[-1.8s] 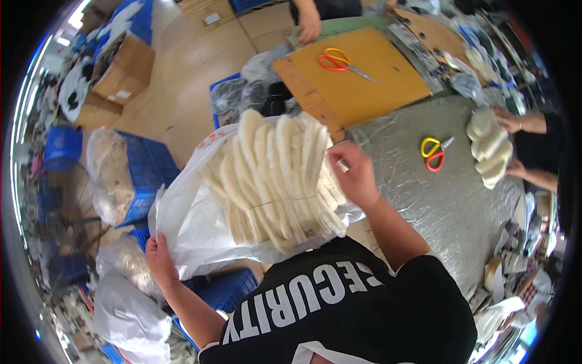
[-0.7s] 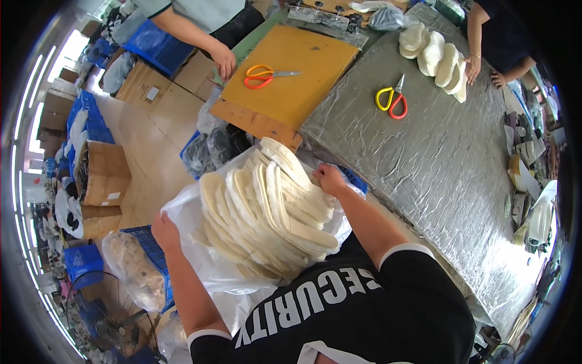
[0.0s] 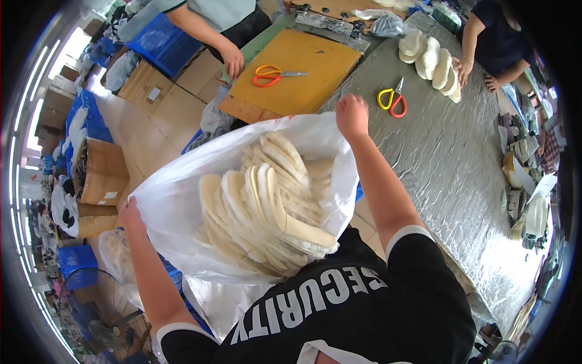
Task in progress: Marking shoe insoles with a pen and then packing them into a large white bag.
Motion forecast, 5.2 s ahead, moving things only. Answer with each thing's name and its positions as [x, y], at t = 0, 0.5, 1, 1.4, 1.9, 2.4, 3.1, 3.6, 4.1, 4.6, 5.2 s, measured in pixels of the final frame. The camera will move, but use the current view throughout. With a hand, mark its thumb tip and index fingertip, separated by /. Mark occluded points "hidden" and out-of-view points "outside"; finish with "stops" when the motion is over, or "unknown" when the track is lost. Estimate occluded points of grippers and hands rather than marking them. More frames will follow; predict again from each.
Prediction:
large white woven bag: [246, 200] [248, 200] [251, 210] [251, 211] [247, 218] [261, 199] stops
bundle of cream fleece insoles: [259, 218] [259, 218] [259, 218] [259, 218] [252, 214] [251, 210] [249, 207] [256, 202] [253, 200] [255, 199] [241, 210]
left hand: [131, 197]/[133, 198] [224, 267]/[226, 273] [188, 293]/[189, 279] [166, 304]/[167, 295] [199, 288]/[174, 299] [243, 229]/[235, 229] [259, 229]/[253, 229] [244, 230]/[239, 230] [240, 229]/[226, 227] [236, 232]/[217, 237] [217, 237]/[189, 227]
right hand: [335, 107]/[336, 109] [316, 152]/[314, 146] [316, 94]/[316, 98] [338, 75]/[341, 71] [285, 215]/[295, 165] [279, 203]/[286, 173] [287, 197]/[282, 165] [325, 173]/[320, 156] [336, 173]/[330, 156] [337, 175]/[330, 159] [320, 132]/[308, 109]

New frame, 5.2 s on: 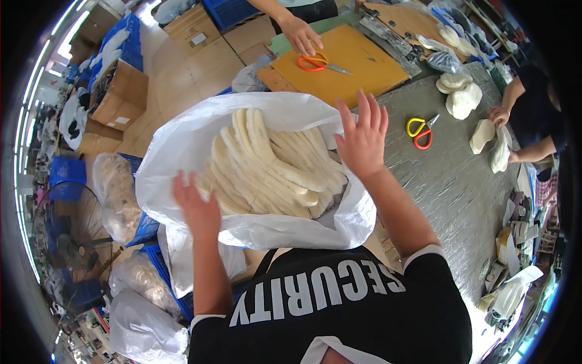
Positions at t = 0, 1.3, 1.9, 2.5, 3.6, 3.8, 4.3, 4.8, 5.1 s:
large white woven bag: [257, 171] [247, 175] [261, 170] [260, 173] [262, 168] [254, 165] [264, 175] [265, 183] [276, 170]
bundle of cream fleece insoles: [257, 168] [257, 168] [257, 168] [257, 168] [257, 168] [257, 168] [257, 168] [257, 168] [244, 188]
left hand: [209, 193]/[186, 175] [127, 219]/[128, 214] [180, 224]/[176, 223] [181, 226]/[170, 218] [140, 267]/[128, 258] [182, 244]/[154, 221] [272, 270]/[278, 265] [282, 252]/[283, 243] [279, 218]/[274, 206]
right hand: [342, 131]/[339, 106] [363, 55]/[364, 55] [390, 149]/[389, 146] [366, 108]/[369, 91] [416, 140]/[413, 122] [359, 176]/[359, 142] [305, 235]/[291, 227] [322, 236]/[324, 229] [293, 218]/[292, 200]

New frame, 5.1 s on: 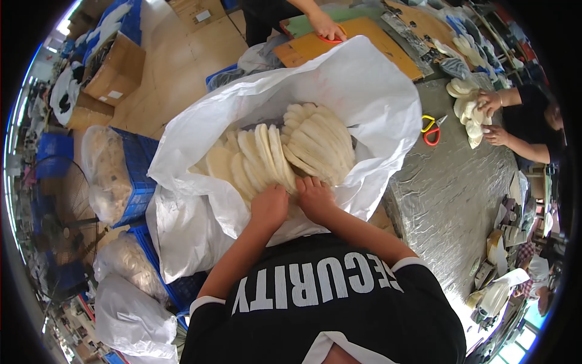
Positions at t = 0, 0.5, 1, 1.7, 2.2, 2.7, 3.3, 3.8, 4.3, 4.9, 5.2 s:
large white woven bag: [289, 150] [355, 160] stops
bundle of cream fleece insoles: [255, 166] [258, 163] [255, 162] [258, 189] stops
white paper slip pad: hidden hidden hidden hidden hidden [497, 248] [497, 248] [497, 248] [493, 243] [502, 250] [511, 241]
left hand: [285, 201]/[280, 188] [292, 181]/[283, 147] [286, 212]/[285, 172] [276, 252]/[277, 225] [343, 224]/[340, 218] [392, 232]/[390, 227] [405, 247]/[401, 241] [405, 237]/[403, 233] [414, 224]/[417, 219] unknown
right hand: [299, 202]/[299, 183] [299, 200]/[299, 177] [305, 213]/[311, 174] [316, 223]/[321, 197] [380, 238]/[383, 230] [392, 268]/[397, 262] [441, 285]/[446, 284] [479, 253]/[482, 251] [488, 257]/[494, 252] [499, 257]/[501, 250] [498, 266]/[502, 259]

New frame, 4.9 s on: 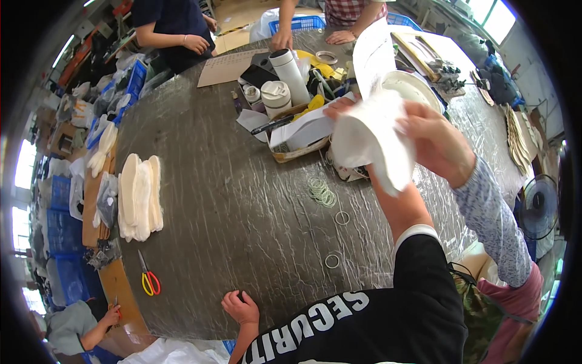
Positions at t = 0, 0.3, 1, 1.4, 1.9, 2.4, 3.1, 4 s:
white paper slip pad: [305, 127] [269, 128] [265, 291] [256, 296] [258, 297] [251, 291] [263, 285] [279, 287]
right hand: [327, 121]/[316, 115] [335, 137]/[323, 127] [284, 285]/[281, 286] [274, 282]/[258, 294] [278, 279]/[263, 290] [270, 291]/[263, 283] [279, 260]/[275, 261] [303, 273]/[292, 240]

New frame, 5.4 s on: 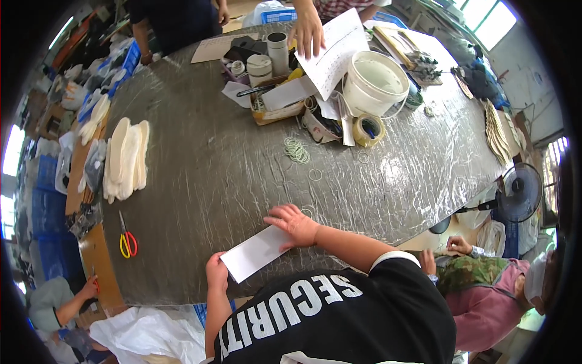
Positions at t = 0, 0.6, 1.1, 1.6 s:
left hand: [225, 257]/[227, 253] [203, 255]/[208, 260] [207, 259]/[212, 266] [211, 258]/[216, 264]
right hand: [284, 248]/[266, 218] [338, 125]/[332, 111] [345, 127]/[342, 115] [333, 137]/[332, 126]

